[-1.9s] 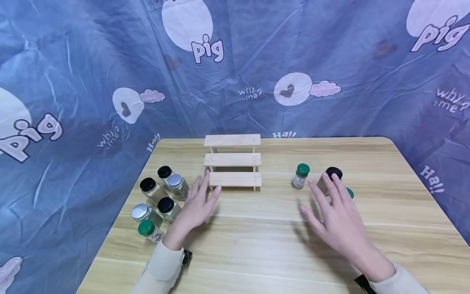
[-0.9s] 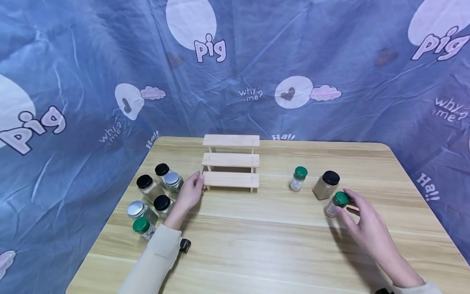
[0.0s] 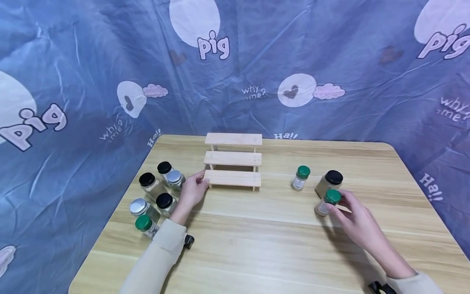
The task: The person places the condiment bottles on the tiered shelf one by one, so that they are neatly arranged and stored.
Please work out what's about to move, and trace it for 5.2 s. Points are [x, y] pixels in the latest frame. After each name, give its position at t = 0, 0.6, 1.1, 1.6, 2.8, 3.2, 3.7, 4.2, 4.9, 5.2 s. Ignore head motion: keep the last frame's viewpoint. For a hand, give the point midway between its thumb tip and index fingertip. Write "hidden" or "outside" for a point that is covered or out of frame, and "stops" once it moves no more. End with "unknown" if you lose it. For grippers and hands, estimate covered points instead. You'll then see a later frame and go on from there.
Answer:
small green-capped spice bottle: [328, 202] [288, 170] [242, 132] [218, 123] [213, 129] stops
right hand: [336, 200] [293, 169] [246, 127] [220, 116] [217, 120] [239, 121] [286, 133] [332, 158] [340, 183] [338, 186]

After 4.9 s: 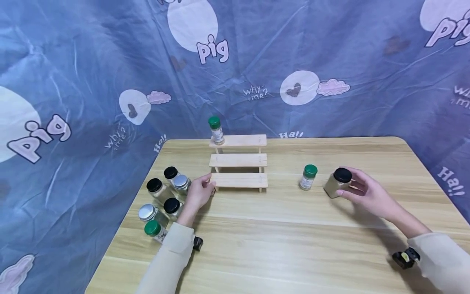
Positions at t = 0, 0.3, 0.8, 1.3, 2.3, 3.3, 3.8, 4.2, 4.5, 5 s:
black-lidded jar of brown spice: [338, 183] [337, 183] [338, 177] [328, 141] [240, 127] [236, 129] stops
right hand: [348, 182] [346, 185] [350, 178] [338, 140] [245, 122] [248, 123] [280, 129] [313, 145] [320, 162] [318, 174]

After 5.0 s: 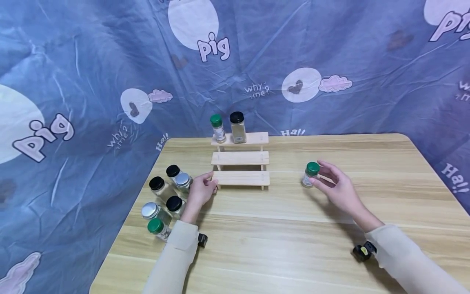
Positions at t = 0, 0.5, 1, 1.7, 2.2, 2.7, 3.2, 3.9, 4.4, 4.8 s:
small green-capped spice bottle: [311, 174] [310, 174] [303, 163] [273, 126] [262, 124] stops
right hand: [321, 171] [315, 175] [309, 163] [277, 123] [265, 120] [264, 122] [270, 124] [278, 157] [272, 172] [270, 174]

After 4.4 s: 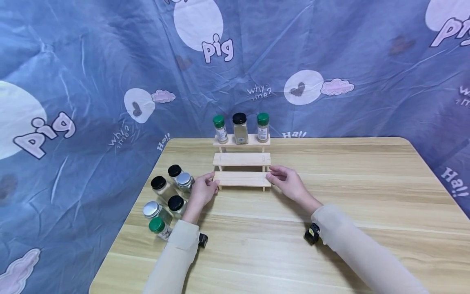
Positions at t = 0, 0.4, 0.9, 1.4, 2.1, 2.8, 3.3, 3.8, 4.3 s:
small green-capped spice bottle: [161, 229] [161, 229] [161, 229] [162, 228] [163, 228] [163, 229] [169, 227] [192, 196] [232, 163]
left hand: [220, 178] [220, 177] [220, 176] [192, 183] [156, 218] [163, 227] [167, 223] [193, 190] [237, 157]

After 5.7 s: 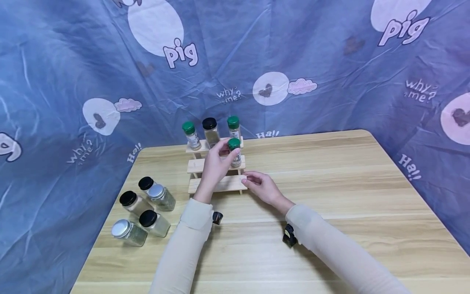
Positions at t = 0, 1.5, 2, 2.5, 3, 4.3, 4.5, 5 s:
silver-lidded jar of green herbs: [129, 233] [129, 233] [129, 233] [129, 233] [129, 231] [118, 203] [130, 186] [176, 163]
left hand: [240, 144] [162, 160] [109, 201] [121, 218] [131, 229] [121, 202] [133, 187] [181, 159]

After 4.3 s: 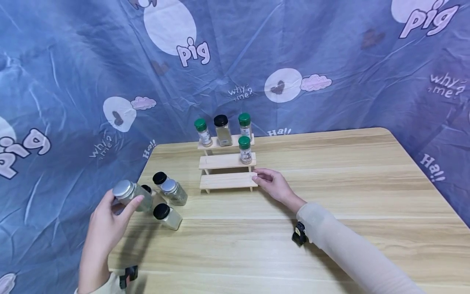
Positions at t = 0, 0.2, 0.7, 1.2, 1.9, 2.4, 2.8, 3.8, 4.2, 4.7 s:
silver-lidded jar of green herbs: [133, 196] [145, 181] [188, 159] [215, 152] [225, 152] stops
left hand: [136, 195] [147, 181] [193, 155] [222, 150] [231, 149] [227, 146] [194, 141] [132, 186] [143, 192] [146, 194]

